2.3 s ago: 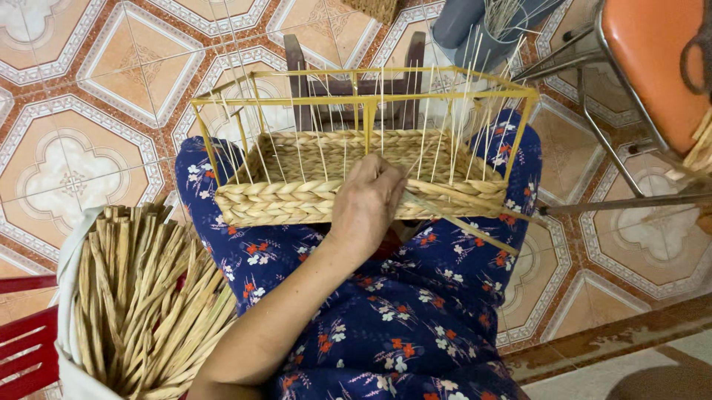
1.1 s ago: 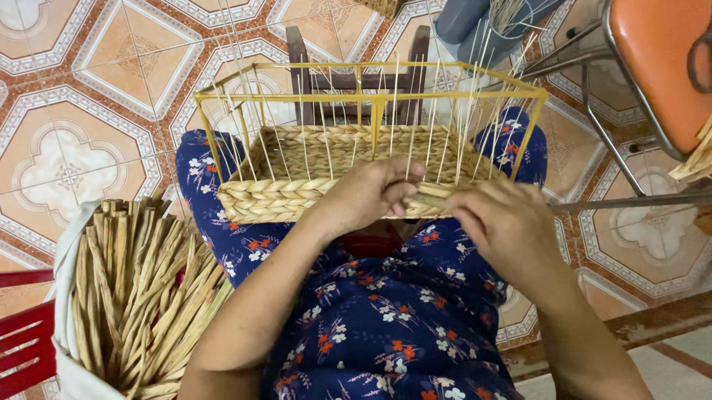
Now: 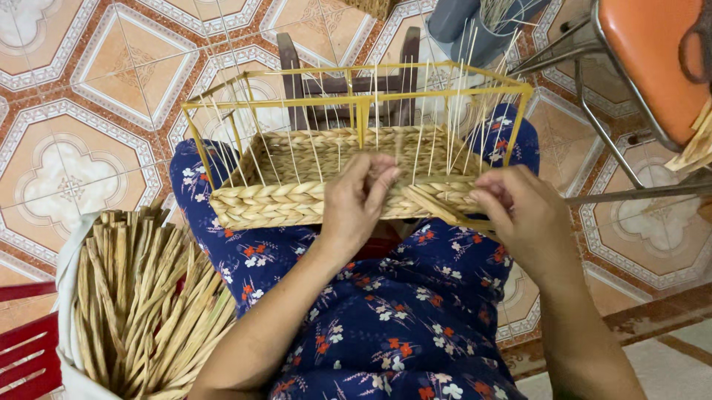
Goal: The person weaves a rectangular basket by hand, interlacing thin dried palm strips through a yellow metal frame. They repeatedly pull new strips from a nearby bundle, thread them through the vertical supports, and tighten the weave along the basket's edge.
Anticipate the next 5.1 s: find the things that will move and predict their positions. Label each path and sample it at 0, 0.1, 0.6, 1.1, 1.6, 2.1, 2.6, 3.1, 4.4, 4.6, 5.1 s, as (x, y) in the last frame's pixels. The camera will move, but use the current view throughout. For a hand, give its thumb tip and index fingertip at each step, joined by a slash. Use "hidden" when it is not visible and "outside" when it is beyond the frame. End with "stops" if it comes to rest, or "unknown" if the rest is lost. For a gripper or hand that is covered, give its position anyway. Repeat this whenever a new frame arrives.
wide dried palm strip: hidden hidden (524, 145) (484, 100) (487, 193) (513, 183) hidden hidden (542, 169) (545, 128) (522, 174)
thin dried palm strip: (456, 180) (468, 181) (465, 219) (463, 256) (463, 256) (463, 256) (478, 176) (482, 185) hidden hidden (481, 244)
left hand: (399, 176)/(402, 169) (400, 179)/(401, 165) (427, 183)/(420, 182) (425, 183)/(428, 180) (435, 185)/(440, 180) (423, 175)/(420, 158) (458, 186)/(450, 178) (440, 186)/(438, 183) (463, 182)/(456, 177) (456, 184)/(449, 177) (463, 173)/(466, 172)
right hand: (467, 200)/(478, 187) (455, 220)/(469, 206) (456, 200)/(451, 188) (463, 190)/(453, 186) (493, 207)/(501, 193) (531, 209)/(550, 189) (498, 194)/(495, 179) (474, 176)/(466, 176) (500, 207)/(498, 192) (482, 178)/(478, 162) (511, 191)/(520, 165)

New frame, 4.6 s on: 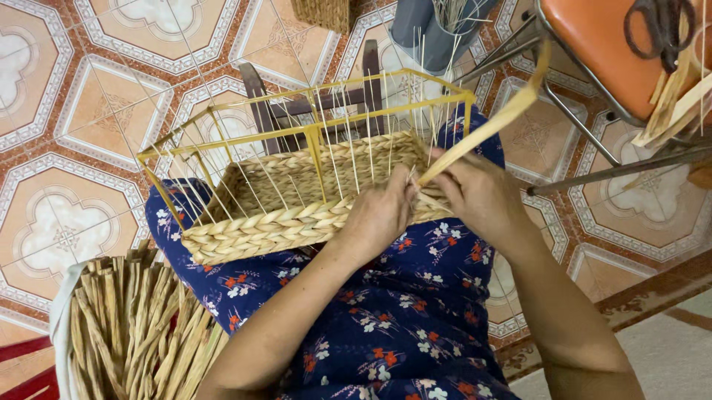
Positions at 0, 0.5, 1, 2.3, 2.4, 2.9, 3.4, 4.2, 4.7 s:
wide dried palm strip: (495, 120) (480, 168) (476, 178) (465, 215) (468, 217) (477, 210) stops
long dried palm strip: hidden hidden hidden hidden hidden hidden hidden (286, 276) (595, 228)
thin dried palm strip: hidden (445, 244) (445, 244) (448, 175) (453, 176) (459, 178) (486, 191) (481, 179) (481, 179)
left hand: (417, 187)/(409, 180) (422, 176)/(426, 173) (406, 169)/(406, 168) (437, 174)/(443, 179) (436, 178)/(442, 184) (377, 198)/(381, 164) (179, 323)/(174, 324) (305, 264)/(313, 262) (409, 218)/(413, 201)
right hand: (439, 178)/(433, 163) (467, 187)/(471, 161) (476, 197)/(491, 176) (460, 184)/(460, 174) (462, 187)/(466, 170) (476, 181)/(472, 171) (512, 184)/(499, 176) (384, 243)/(369, 210) (644, 188)/(645, 173)

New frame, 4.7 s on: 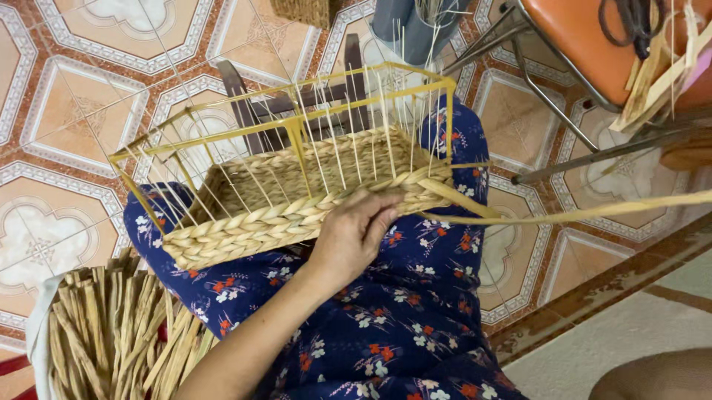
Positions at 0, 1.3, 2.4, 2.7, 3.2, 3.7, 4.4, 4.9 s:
wide dried palm strip: (462, 200) (462, 200) (462, 200) (462, 200) (462, 200) (462, 200) (473, 169) (485, 135)
long dried palm strip: (578, 213) hidden (451, 96) (499, 70) (374, 103) (504, 150) (560, 135) (552, 123)
left hand: (396, 211)/(400, 194) (427, 195)/(418, 192) (433, 181)/(430, 180) (430, 169)/(420, 166) (427, 166)/(432, 165) (423, 167)/(435, 153) (447, 168)/(441, 158) (460, 119)/(455, 106)
right hand: (624, 174)/(625, 159) (428, 180)/(427, 165) (435, 156)/(440, 134) (453, 145)/(442, 129) (469, 133)/(463, 132) (529, 133)/(513, 136) (463, 155)/(456, 151) (512, 156)/(505, 143)

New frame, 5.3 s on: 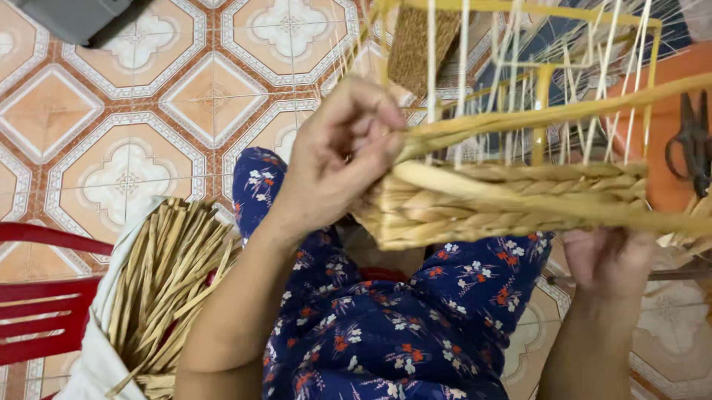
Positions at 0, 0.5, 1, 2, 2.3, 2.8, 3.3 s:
woven basket with yellow metal frame: (512, 139) (405, 192) (405, 191) (399, 201) (411, 195) stops
wide dried palm strip: (534, 202) (357, 323) (357, 323) (357, 323) (368, 319) (478, 265) (445, 200)
long dried palm strip: (556, 114) (479, 225) (466, 287) (358, 247) (392, 257) (415, 268) (379, 265)
left hand: (394, 146)/(388, 128) (312, 236)/(310, 207) (323, 246)/(315, 232) (341, 247)/(336, 233) (330, 224)/(340, 218) (347, 246)/(353, 240) (337, 227)/(341, 224)
right hand: (630, 216)/(599, 165) (495, 261)/(500, 211) (482, 255)/(488, 243) (362, 265)/(365, 236) (388, 255)/(388, 245) (410, 254)/(398, 242) (379, 227)/(369, 220)

